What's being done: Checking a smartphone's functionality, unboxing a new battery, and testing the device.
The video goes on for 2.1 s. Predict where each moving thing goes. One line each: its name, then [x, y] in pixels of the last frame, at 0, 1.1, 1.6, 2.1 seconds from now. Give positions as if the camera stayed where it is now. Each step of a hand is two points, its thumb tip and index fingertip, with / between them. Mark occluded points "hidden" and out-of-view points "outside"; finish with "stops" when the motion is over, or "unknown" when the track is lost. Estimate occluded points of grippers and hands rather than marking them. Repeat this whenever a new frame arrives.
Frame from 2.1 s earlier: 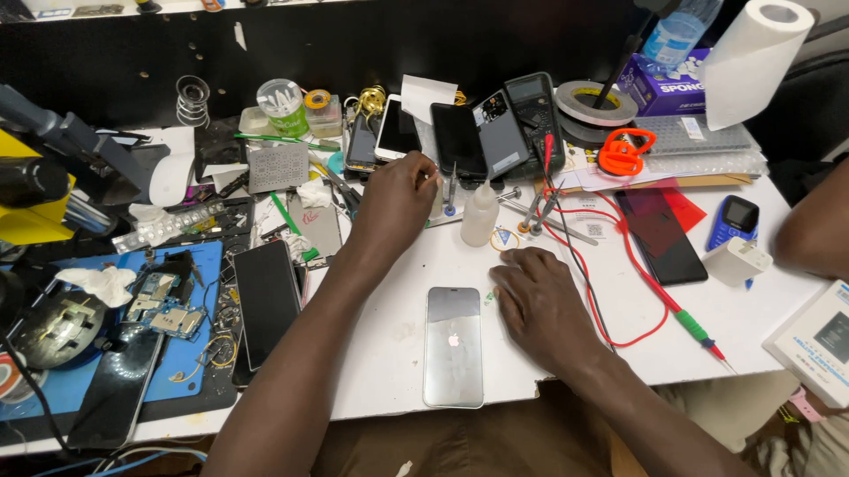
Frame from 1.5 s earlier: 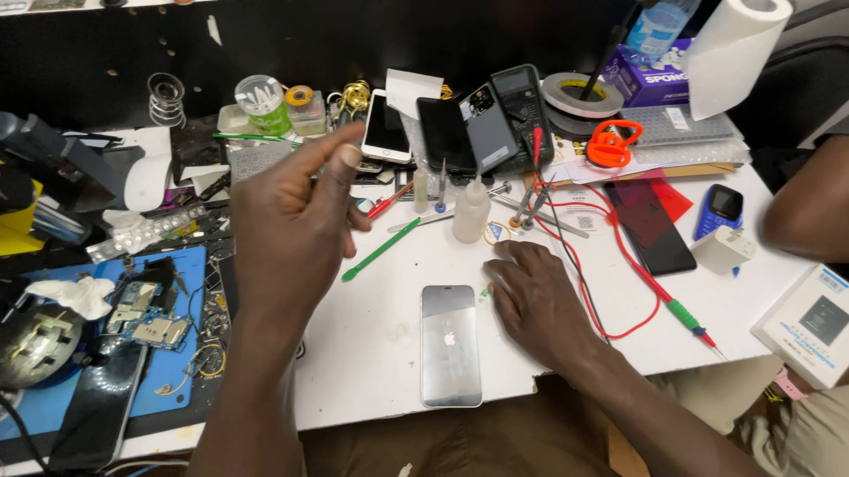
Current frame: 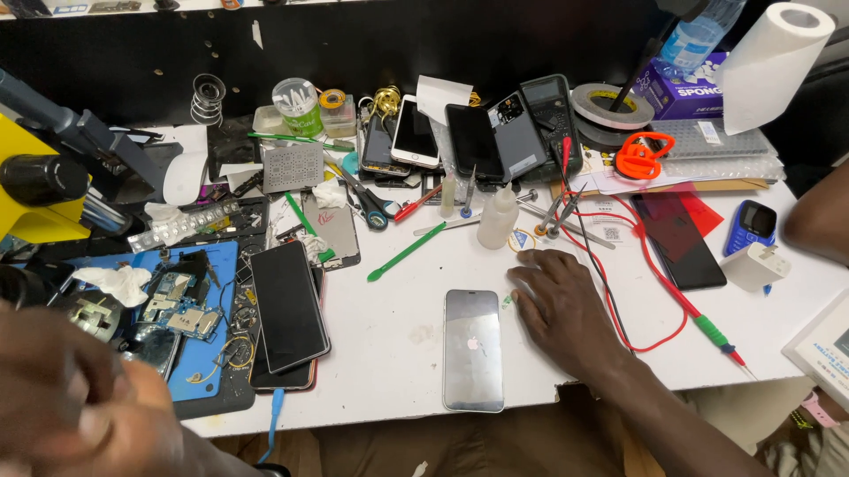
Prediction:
left hand: [114, 381]/[94, 419] [506, 364]/[640, 418] [542, 325]/[553, 240] unknown

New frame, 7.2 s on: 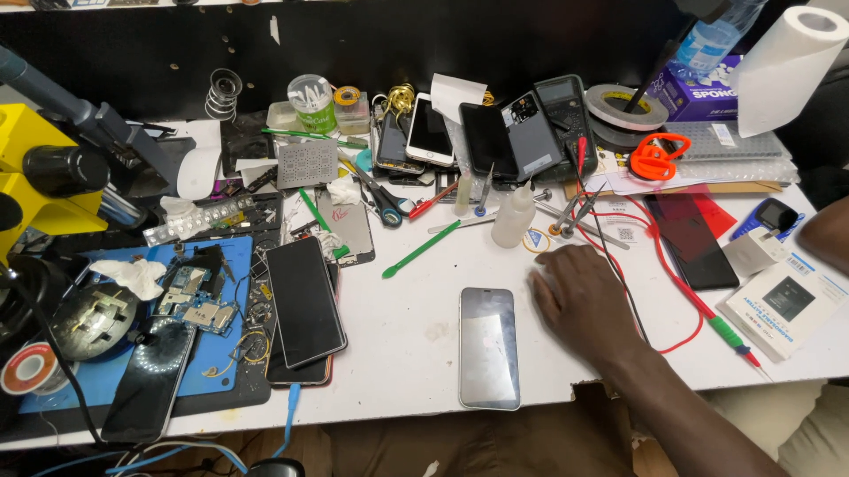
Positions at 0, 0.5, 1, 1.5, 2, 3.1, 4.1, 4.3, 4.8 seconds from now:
smartphone with Apple logo on screen: [488, 347] [488, 347] [488, 347] [488, 347] [479, 343] [501, 287] [414, 218] [418, 220] [410, 233]
right hand: [534, 273]/[539, 266] [531, 282]/[534, 276] [518, 290]/[517, 287] [515, 309]/[502, 284] [468, 429]/[456, 309] [472, 352]/[473, 323] [432, 397]/[431, 300] [421, 457]/[398, 431] [428, 368]/[404, 335]

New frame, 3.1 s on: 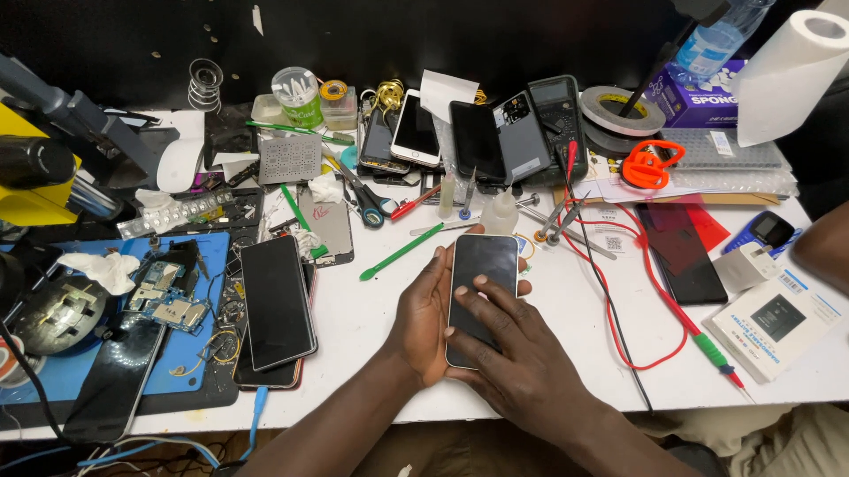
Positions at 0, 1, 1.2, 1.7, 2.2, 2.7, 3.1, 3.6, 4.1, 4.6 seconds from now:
smartphone with Apple logo on screen: [482, 301] [389, 228] [392, 230] [383, 243] [439, 284] [453, 314] stops
left hand: [441, 246]/[486, 228] [337, 174]/[378, 139] [338, 176]/[382, 139] [334, 182]/[381, 146] [399, 220]/[445, 190] [418, 263]/[462, 237] [422, 260]/[467, 239] [416, 258]/[458, 233] [419, 259]/[462, 235] [421, 259]/[464, 237]
right hand: [450, 366]/[453, 336] [410, 409]/[414, 308] outside/[366, 450] [404, 381]/[383, 344] [469, 346]/[451, 335] [506, 321]/[492, 331] [503, 319]/[496, 334] [504, 318]/[488, 323] stops

